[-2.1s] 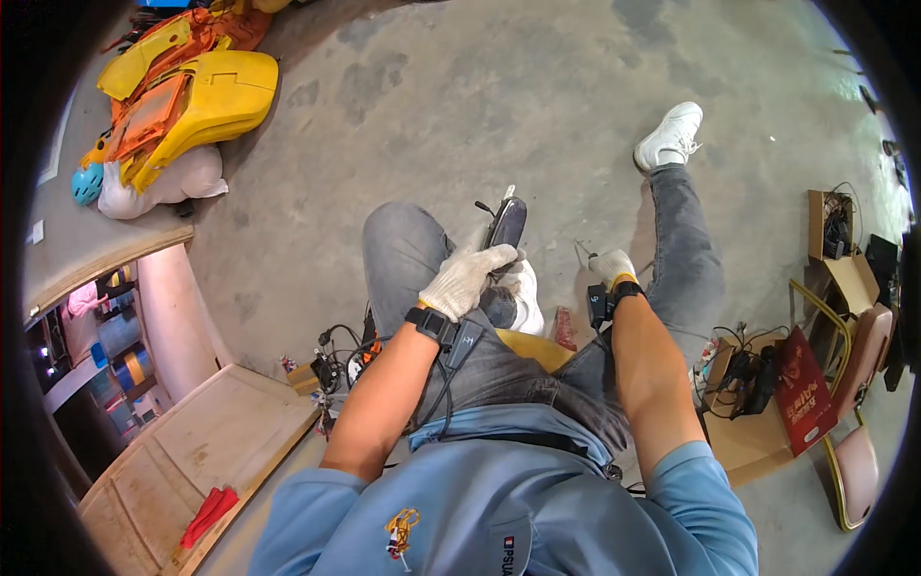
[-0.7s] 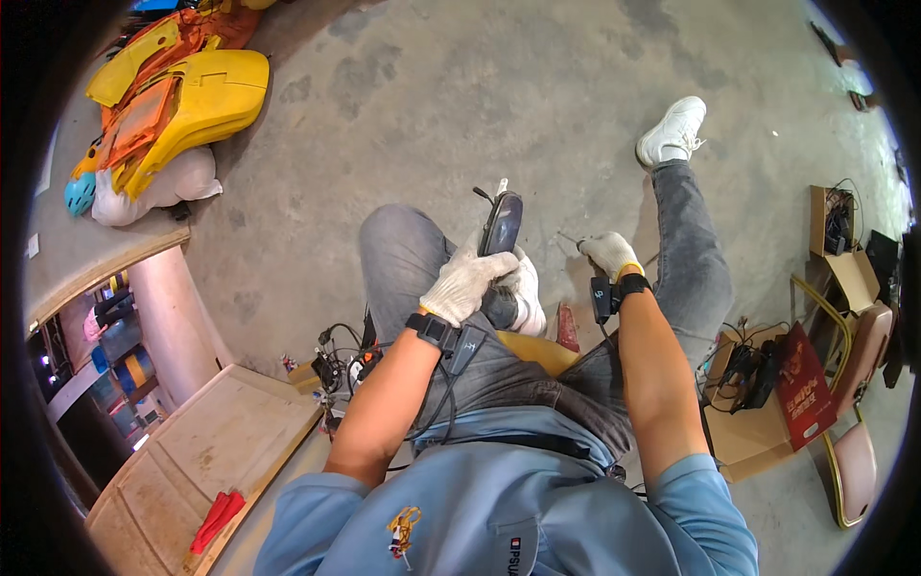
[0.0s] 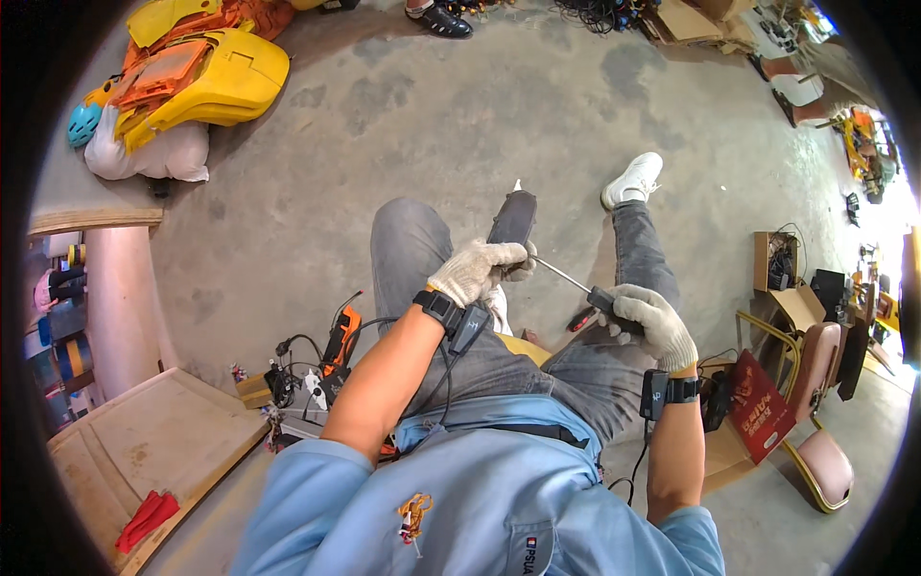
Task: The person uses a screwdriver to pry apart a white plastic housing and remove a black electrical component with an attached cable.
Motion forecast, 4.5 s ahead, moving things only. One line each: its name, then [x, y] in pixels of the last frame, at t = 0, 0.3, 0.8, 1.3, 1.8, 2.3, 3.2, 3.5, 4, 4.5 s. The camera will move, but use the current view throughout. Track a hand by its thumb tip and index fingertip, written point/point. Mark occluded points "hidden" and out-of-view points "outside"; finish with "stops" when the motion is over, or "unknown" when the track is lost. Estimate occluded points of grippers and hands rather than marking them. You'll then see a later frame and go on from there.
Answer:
right hand: [617, 302]/[599, 301] [622, 309]/[603, 309] [623, 312]/[603, 310] [622, 314]/[602, 312] [620, 315]/[604, 313] [617, 319]/[602, 310] [620, 324]/[603, 310] stops

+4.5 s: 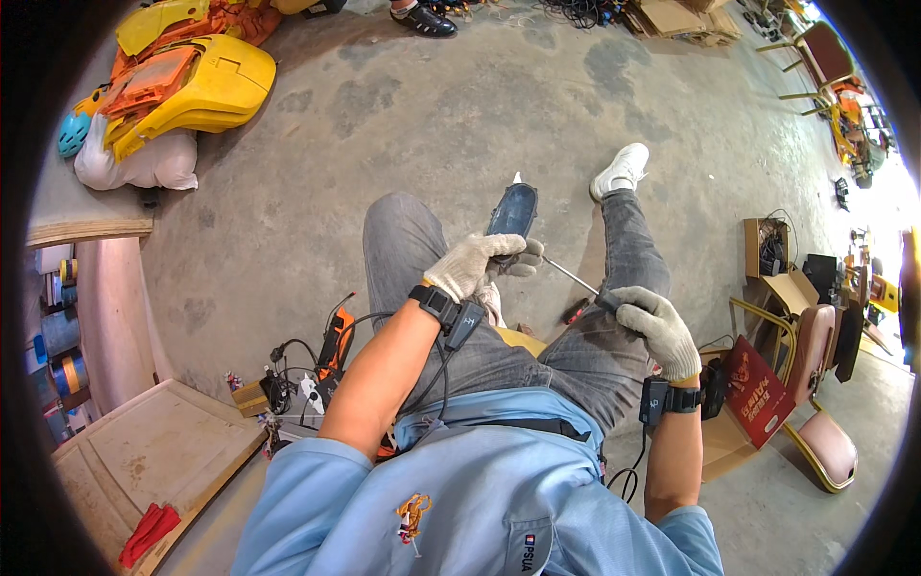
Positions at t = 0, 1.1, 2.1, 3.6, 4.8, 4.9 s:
black and red screwdriver: [597, 294] [596, 293] [597, 287] [579, 270] stops
left hand: [515, 243]/[528, 246] [516, 244]/[528, 245] [519, 249]/[529, 248] [519, 266]/[515, 224] stops
right hand: [621, 314]/[608, 300] [616, 313]/[606, 300] [623, 307]/[618, 289] [606, 297]/[606, 276] [610, 288]/[619, 267] [612, 288]/[619, 268]

